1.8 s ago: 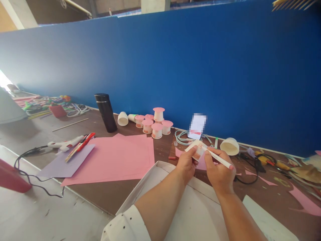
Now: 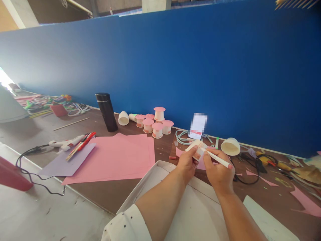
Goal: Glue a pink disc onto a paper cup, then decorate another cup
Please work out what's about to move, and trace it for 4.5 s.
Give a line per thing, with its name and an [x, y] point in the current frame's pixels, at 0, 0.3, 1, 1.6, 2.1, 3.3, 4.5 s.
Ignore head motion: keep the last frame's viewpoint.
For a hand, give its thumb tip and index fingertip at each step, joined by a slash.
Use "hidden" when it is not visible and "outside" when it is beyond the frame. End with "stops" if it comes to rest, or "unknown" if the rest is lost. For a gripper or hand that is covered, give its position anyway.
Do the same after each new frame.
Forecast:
white paper cup: [198, 149] [197, 149] [195, 146] [186, 142] [187, 141] [202, 149] [198, 145]
white marker with pink end: [218, 158] [220, 159] [225, 158] [217, 158] [214, 158] [216, 155] [220, 156]
left hand: [198, 146]/[196, 150] [197, 145]/[196, 148] [193, 143]/[194, 141] [184, 139]/[187, 138] [186, 141]/[188, 140] [196, 147]/[197, 146] [197, 147]/[197, 147]
right hand: [207, 152]/[207, 150] [209, 152]/[210, 149] [219, 149]/[218, 145] [210, 151]/[210, 146] [207, 152]/[207, 146] [207, 150]/[207, 143] [212, 148]/[216, 146]

